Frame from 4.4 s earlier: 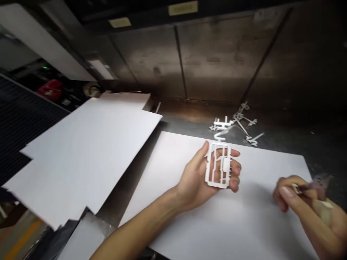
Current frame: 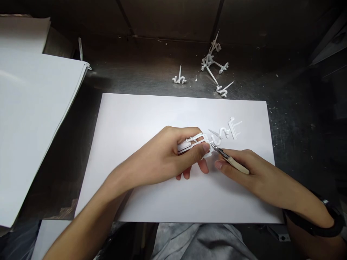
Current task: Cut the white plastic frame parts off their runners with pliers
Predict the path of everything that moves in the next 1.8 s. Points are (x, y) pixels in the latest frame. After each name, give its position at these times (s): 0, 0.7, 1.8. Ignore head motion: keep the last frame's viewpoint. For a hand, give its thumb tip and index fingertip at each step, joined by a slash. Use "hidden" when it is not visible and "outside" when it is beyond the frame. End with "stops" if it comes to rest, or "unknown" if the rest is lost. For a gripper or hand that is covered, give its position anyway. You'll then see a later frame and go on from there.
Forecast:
cutting pliers with cream handles: (228, 157) (228, 158) (213, 150)
single white plastic frame with runner: (201, 142) (201, 143) (181, 121)
left hand: (209, 149)/(210, 162) (213, 149)/(212, 165) (187, 121)/(184, 134)
right hand: (214, 162)/(229, 176) (213, 164)/(228, 179) (217, 154)/(213, 154)

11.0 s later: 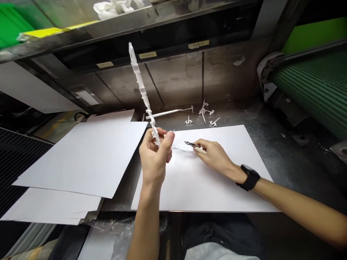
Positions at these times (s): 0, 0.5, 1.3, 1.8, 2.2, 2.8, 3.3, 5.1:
cutting pliers with cream handles: (195, 147) (241, 120) (229, 129) (221, 138) (222, 138) (225, 134) (222, 136) hidden
pair of white plastic frames on a runner: (150, 116) (221, 122) (200, 115) (199, 117) (200, 117) (184, 118) (186, 125) hidden
left hand: (175, 134)/(167, 137) (231, 150)/(219, 140) (192, 123)/(208, 128) (189, 124)/(210, 129) (191, 123)/(209, 127) (204, 130)/(196, 121) (210, 135)/(203, 125) unknown
right hand: (198, 149)/(195, 149) (228, 119)/(225, 123) (219, 131)/(222, 141) (212, 139)/(214, 149) (212, 139)/(215, 150) (214, 140)/(214, 142) (211, 144)/(214, 142) unknown

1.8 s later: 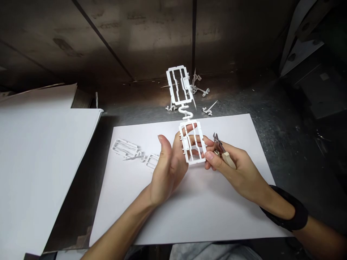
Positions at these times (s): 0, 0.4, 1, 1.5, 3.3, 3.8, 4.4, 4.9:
cutting pliers with cream handles: (222, 149) (222, 149) (229, 145) (223, 146) hidden hidden (221, 150) (232, 147)
pair of white plastic frames on a runner: (185, 112) (186, 112) (154, 115) (161, 126) hidden hidden (183, 142) (167, 124)
left hand: (163, 131)/(204, 133) (167, 130)/(203, 130) (193, 140)/(179, 118) (203, 147)/(191, 125) unknown
right hand: (206, 152)/(209, 167) (206, 152)/(210, 167) (210, 153)/(209, 155) (204, 159)/(209, 155) unknown

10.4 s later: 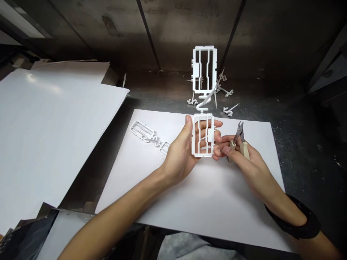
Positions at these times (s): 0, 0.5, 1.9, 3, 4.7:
cutting pliers with cream handles: (239, 141) (243, 142) (242, 154) (242, 161) hidden
pair of white plastic frames on a runner: (203, 103) (204, 103) (240, 130) (237, 139) (199, 191)
left hand: (193, 113)/(223, 125) (210, 115)/(215, 125) (231, 146)/(233, 132) (226, 154)/(233, 138) (132, 135)/(153, 156)
right hand: (223, 144)/(219, 143) (227, 143)/(228, 158) (232, 157)/(230, 160) (227, 162)/(243, 177) unknown

